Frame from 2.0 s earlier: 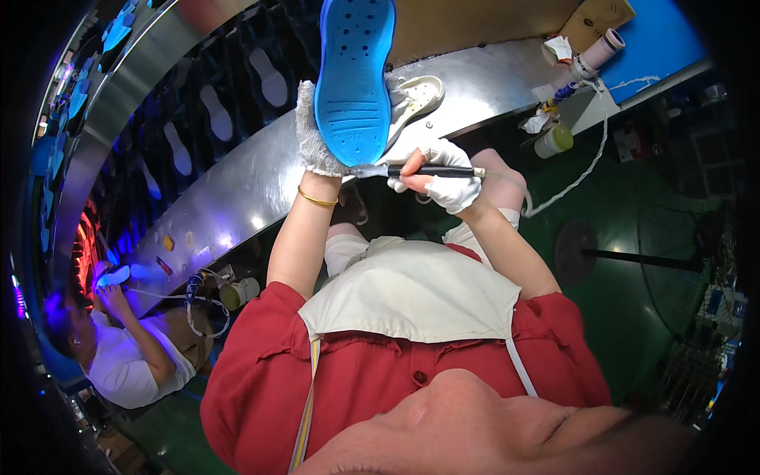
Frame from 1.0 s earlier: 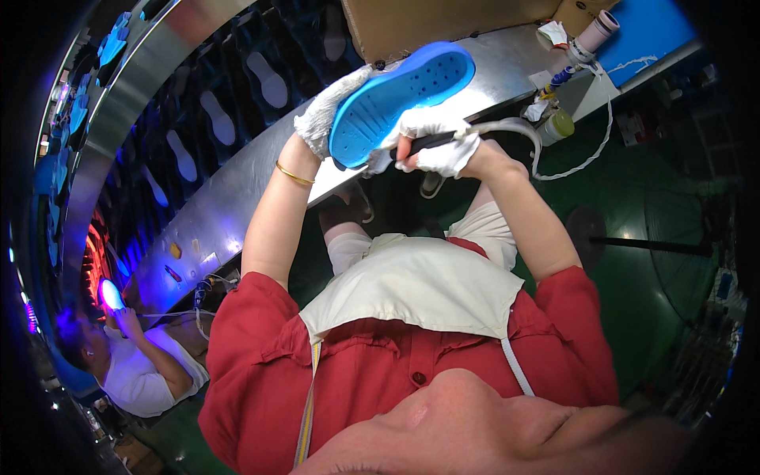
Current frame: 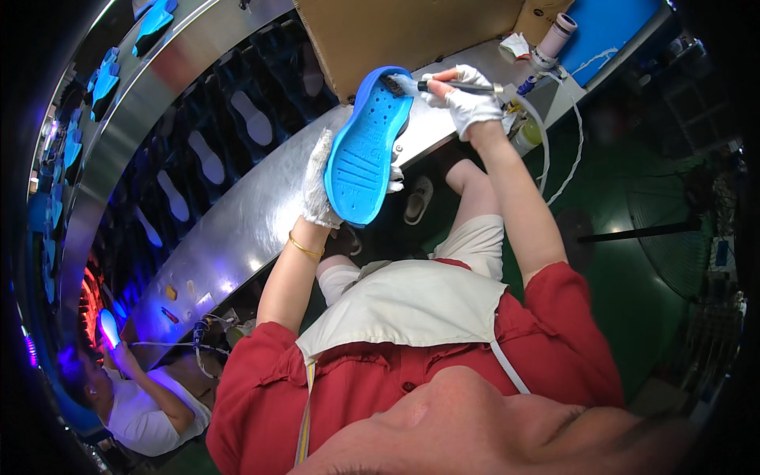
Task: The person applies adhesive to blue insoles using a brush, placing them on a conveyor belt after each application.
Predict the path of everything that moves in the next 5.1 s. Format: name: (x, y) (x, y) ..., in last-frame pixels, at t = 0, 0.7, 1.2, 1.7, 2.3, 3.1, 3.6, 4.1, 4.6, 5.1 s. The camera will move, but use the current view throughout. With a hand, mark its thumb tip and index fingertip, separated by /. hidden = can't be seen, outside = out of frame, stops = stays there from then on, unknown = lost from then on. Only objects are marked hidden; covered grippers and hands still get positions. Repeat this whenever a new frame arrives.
black-handled glue brush with tube: (442, 87) (431, 103) (453, 138) (427, 156) (415, 148) (366, 161) (373, 200) (399, 217) (374, 215) (378, 189)
blue shoe insole: (369, 145) (345, 139) outside hidden hidden hidden hidden hidden hidden hidden
blue shoe insole: hidden hidden hidden (157, 7) (203, 187) (364, 203) (340, 209) (357, 216) (303, 163) (275, 141)
left hand: (324, 131)/(383, 133) (303, 147)/(341, 133) outside (153, 28)/(143, 30) (99, 146)/(129, 158) (297, 179)/(336, 150) (277, 183)/(326, 160) (312, 207)/(367, 197) (273, 174)/(317, 141) (225, 177)/(296, 108)
right hand: (424, 91)/(429, 87) (416, 122)/(413, 117) (440, 141)/(442, 140) (415, 163)/(421, 156) (404, 155)/(413, 150) (348, 169)/(355, 156) (354, 204)/(353, 190) (384, 222)/(386, 215) (358, 224)/(358, 213) (365, 198)/(368, 186)

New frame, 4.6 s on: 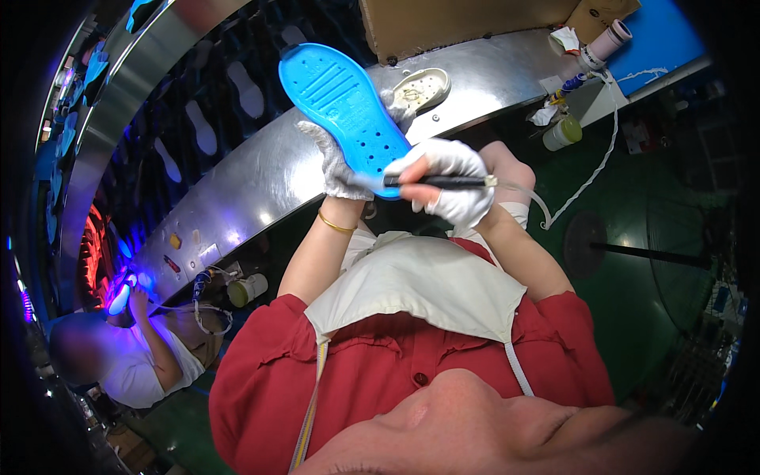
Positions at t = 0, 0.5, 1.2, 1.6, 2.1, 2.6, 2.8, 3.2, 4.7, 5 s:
black-handled glue brush with tube: (425, 182) (432, 156) (440, 144) (434, 127) (452, 119) (455, 116) (436, 118) (423, 165) (417, 151) (423, 165)
blue shoe insole: (349, 116) (328, 90) (388, 83) (385, 95) (366, 84) (376, 137) (403, 151) (385, 133) (342, 62) (356, 68)
left hand: (316, 123)/(367, 96) (268, 121)/(355, 60) (346, 69)/(391, 71) (374, 55)/(395, 73) (337, 46)/(370, 64) (344, 113)/(387, 104) (364, 118)/(400, 110) (341, 108)/(389, 92) (281, 89)/(355, 53) (294, 78)/(361, 56)
right hand: (406, 189)/(409, 177) (416, 163)/(421, 151) (428, 164)/(428, 153) (425, 147)/(424, 140) (443, 134)/(442, 126) (435, 118)/(442, 107) (417, 129)/(423, 112) (408, 161)/(408, 146) (404, 159)/(402, 151) (414, 178)/(414, 171)

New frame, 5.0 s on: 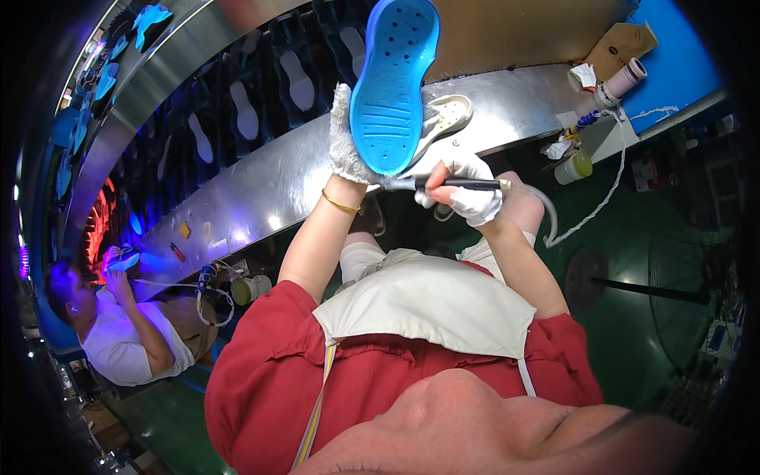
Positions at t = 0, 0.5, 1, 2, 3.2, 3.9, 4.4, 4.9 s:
black-handled glue brush with tube: (444, 183) (439, 168) (459, 162) (484, 151) (479, 138) (474, 155) (442, 164) (423, 177)
blue shoe insole: (392, 87) (414, 96) (428, 133) (405, 113) hidden hidden hidden hidden
blue shoe insole: hidden hidden hidden hidden outside (314, 207) (385, 205) (398, 202)
left hand: (334, 88)/(397, 76) (371, 73)/(410, 87) (407, 101)/(427, 118) (363, 97)/(412, 108) outside (257, 100)/(289, 130) (323, 158)/(389, 146) (344, 155)/(394, 145)
right hand: (435, 194)/(435, 188) (432, 180)/(431, 174) (448, 186)/(446, 174) (472, 157)/(472, 152) (471, 149)/(482, 136) (460, 158)/(470, 147) (427, 165)/(436, 153) (408, 185)/(414, 170)

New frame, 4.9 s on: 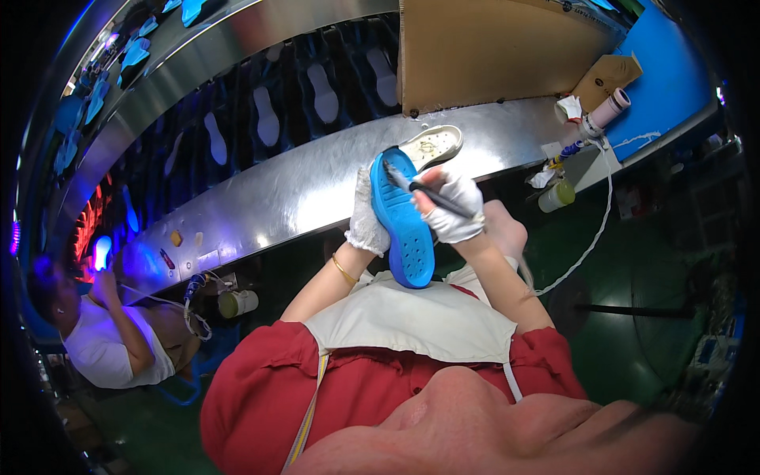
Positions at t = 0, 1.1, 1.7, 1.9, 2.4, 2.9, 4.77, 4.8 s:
black-handled glue brush with tube: (430, 192) (429, 221) (437, 198) (440, 195) (438, 204) (436, 200) (445, 190) (448, 190)
blue shoe insole: (401, 217) (384, 170) (357, 133) (357, 123) (375, 128) (393, 130) (409, 198) (408, 196)
left hand: (357, 169)/(401, 165) (340, 164)/(405, 158) (305, 143)/(383, 108) (303, 139)/(383, 100) (323, 135)/(402, 117) (351, 123)/(404, 124) (383, 164)/(414, 163) (382, 162)/(415, 162)
right hand: (416, 199)/(423, 186) (418, 224)/(424, 215) (421, 205)/(424, 197) (432, 195)/(432, 189) (428, 208)/(433, 202) (425, 211)/(426, 204) (434, 182)/(439, 170) (439, 181)/(445, 168)

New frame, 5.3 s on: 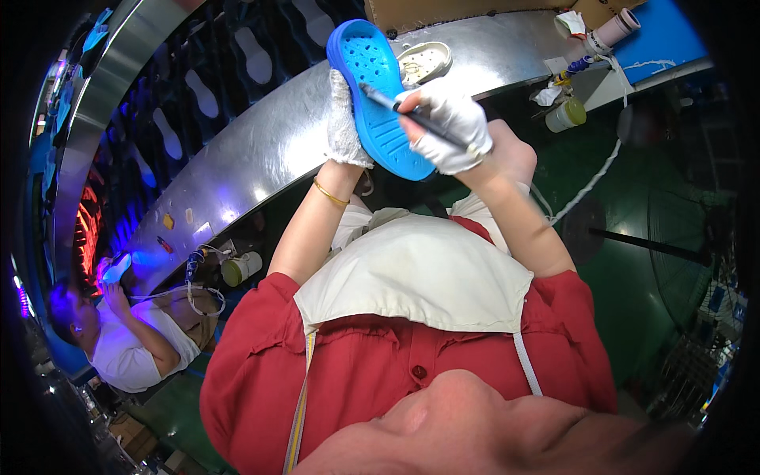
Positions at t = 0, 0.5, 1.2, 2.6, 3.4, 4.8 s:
black-handled glue brush with tube: (418, 119) (431, 116) (410, 130) (422, 97) (483, 28) (524, 64)
blue shoe insole: (378, 102) (355, 77) (347, 37) (404, 64) (390, 68) hidden
left hand: (330, 75)/(377, 62) (294, 60)/(354, 38) (287, 68)/(355, 36) (369, 31)/(398, 47) (343, 43)/(406, 57) unknown
right hand: (406, 128)/(408, 114) (408, 127)/(409, 114) (402, 136)/(400, 127) (415, 122)/(411, 109) (464, 31)/(466, 25) (498, 69)/(517, 55)

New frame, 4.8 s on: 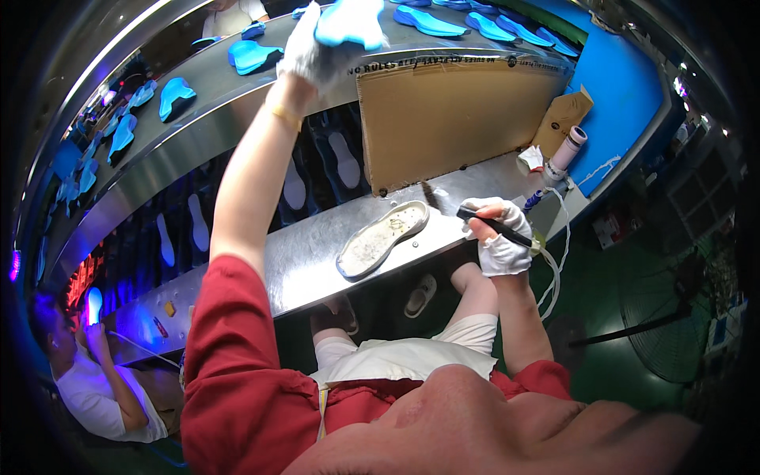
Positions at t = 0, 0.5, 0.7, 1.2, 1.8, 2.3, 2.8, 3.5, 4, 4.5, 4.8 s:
black-handled glue brush with tube: (484, 221) (450, 246) (454, 244) (442, 255) (400, 251) (401, 285) (418, 307) (395, 290) (408, 270) stops
blue shoe insole: hidden (264, 54) (249, 70) (351, 313) (387, 288) (368, 288) (381, 297) (328, 224) (330, 215) (379, 226) (372, 233)
left hand: (314, 16)/(354, 12) (271, 68)/(264, 54) (207, 85)/(206, 67) (325, 234)/(363, 255) (340, 252)/(380, 238) (322, 249)/(366, 243) (345, 277)/(388, 282) (292, 232)/(358, 206) (276, 231)/(357, 192) (359, 200)/(385, 210) (371, 201)/(382, 214)
right hand: (469, 227)/(480, 216) (437, 251)/(441, 244) (443, 246)/(448, 237) (430, 256)/(437, 243) (386, 253)/(395, 241) (384, 289)/(386, 275) (408, 308)/(409, 304) (387, 291)/(385, 289) (402, 275)/(403, 270) (397, 286)/(398, 281) (396, 284)/(396, 281)

